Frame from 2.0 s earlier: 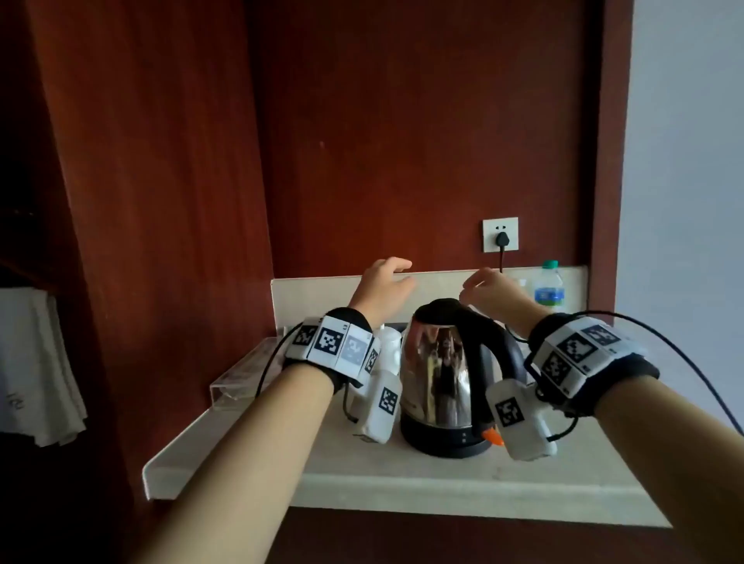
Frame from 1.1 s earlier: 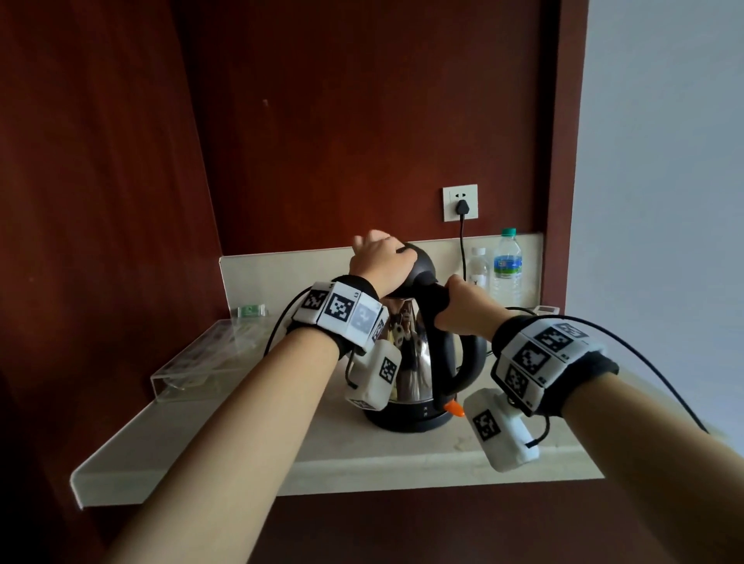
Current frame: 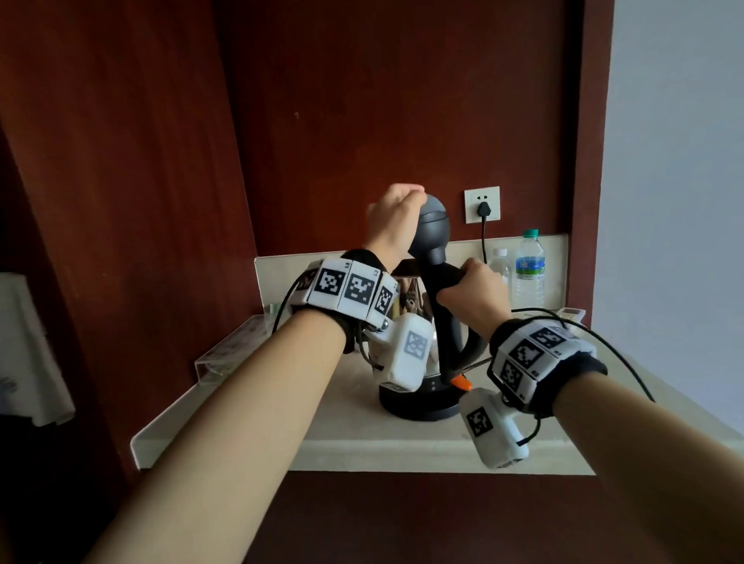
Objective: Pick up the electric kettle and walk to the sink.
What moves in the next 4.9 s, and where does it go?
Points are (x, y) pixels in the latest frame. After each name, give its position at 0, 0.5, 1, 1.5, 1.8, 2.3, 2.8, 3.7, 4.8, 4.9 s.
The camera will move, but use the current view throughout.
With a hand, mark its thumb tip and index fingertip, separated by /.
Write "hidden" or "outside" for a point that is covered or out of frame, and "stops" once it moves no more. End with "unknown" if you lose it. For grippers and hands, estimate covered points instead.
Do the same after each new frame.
stainless steel electric kettle: (425, 330) (324, 335) (74, 426) outside hidden hidden hidden hidden hidden hidden
left hand: (428, 193)/(434, 191) (324, 184)/(337, 180) (42, 218)/(75, 216) outside unknown
right hand: (445, 291)/(458, 282) (346, 290)/(357, 278) (113, 353)/(142, 330) outside outside unknown

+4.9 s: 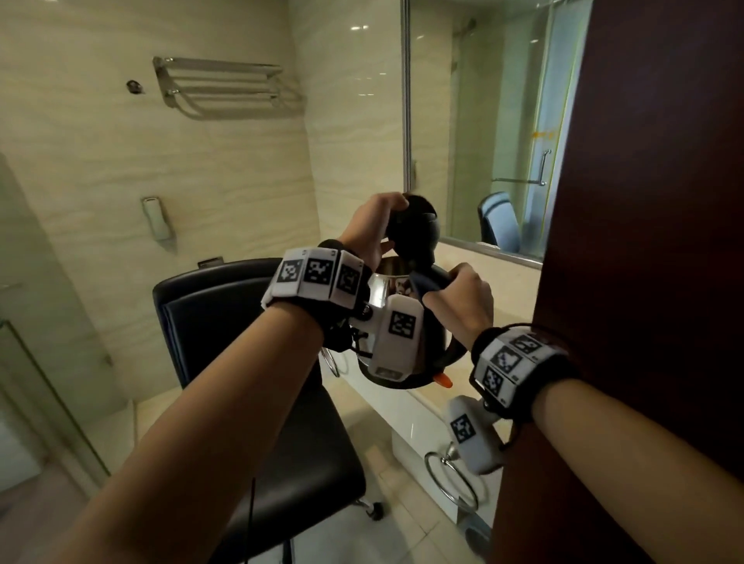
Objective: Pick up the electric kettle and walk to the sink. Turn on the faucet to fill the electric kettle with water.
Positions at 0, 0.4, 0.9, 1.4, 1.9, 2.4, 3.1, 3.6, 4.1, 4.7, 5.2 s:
stainless steel electric kettle: (407, 320) (359, 286) (350, 291) (373, 263) (370, 274) (392, 273) (426, 283) (422, 291) (420, 308) (417, 308) (420, 300)
left hand: (403, 208)/(413, 207) (351, 250)/(352, 249) (351, 249)/(345, 256) (364, 248)/(348, 253) (370, 255)/(361, 248) (390, 258)/(395, 242) (423, 268)/(421, 255) (418, 276)/(413, 271) (421, 287)/(417, 279) (419, 286)/(414, 275) (424, 278)/(416, 269)
right hand: (426, 290)/(443, 283) (372, 267)/(396, 251) (345, 273)/(364, 254) (353, 270)/(358, 260) (384, 256)/(386, 248) (413, 260)/(412, 262) (440, 264)/(446, 268) (433, 273)/(436, 279) (435, 293)/(433, 296) (431, 284)/(428, 288) (441, 276)/(446, 277)

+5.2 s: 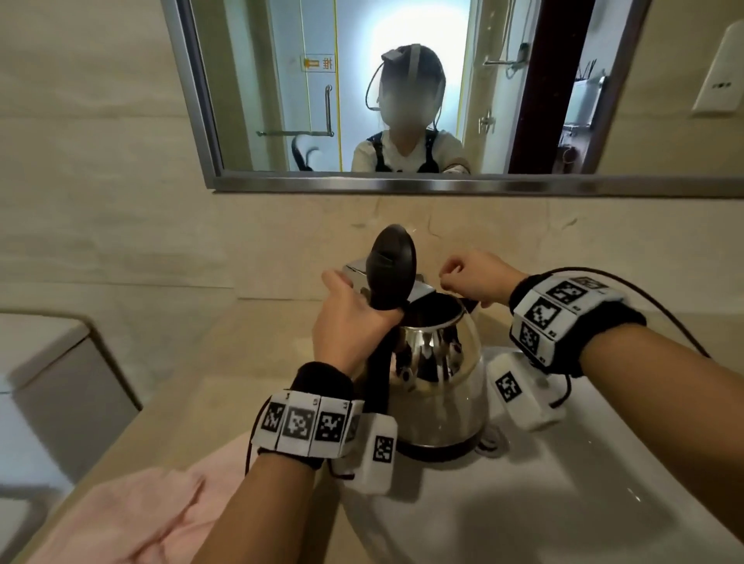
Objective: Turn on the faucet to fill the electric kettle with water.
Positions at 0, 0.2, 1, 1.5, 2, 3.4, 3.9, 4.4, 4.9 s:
right hand: (442, 278)/(439, 278) (421, 279)/(412, 266) (417, 273)/(416, 279) (418, 273)/(417, 280) (420, 272)/(419, 280) (421, 272)/(417, 281) (419, 273)/(416, 281) (492, 295)/(483, 303) (492, 398)/(481, 398)

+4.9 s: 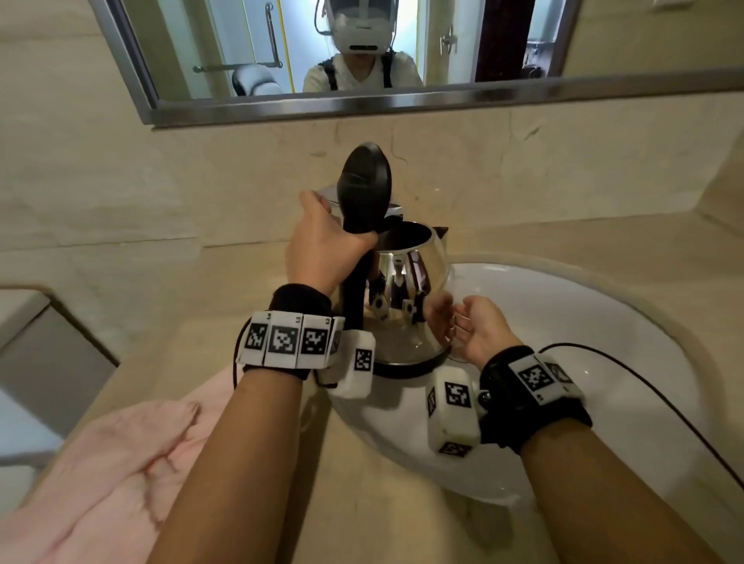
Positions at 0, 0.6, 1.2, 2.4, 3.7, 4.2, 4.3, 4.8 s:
left hand: (374, 229)/(333, 206) (370, 230)/(337, 211) (371, 232)/(347, 217) (372, 229)/(348, 210) (371, 230)/(345, 213) (371, 231)/(346, 210) stops
right hand: (463, 307)/(453, 306) (458, 307)/(446, 304) (456, 308)/(442, 301) (451, 307)/(436, 301) stops

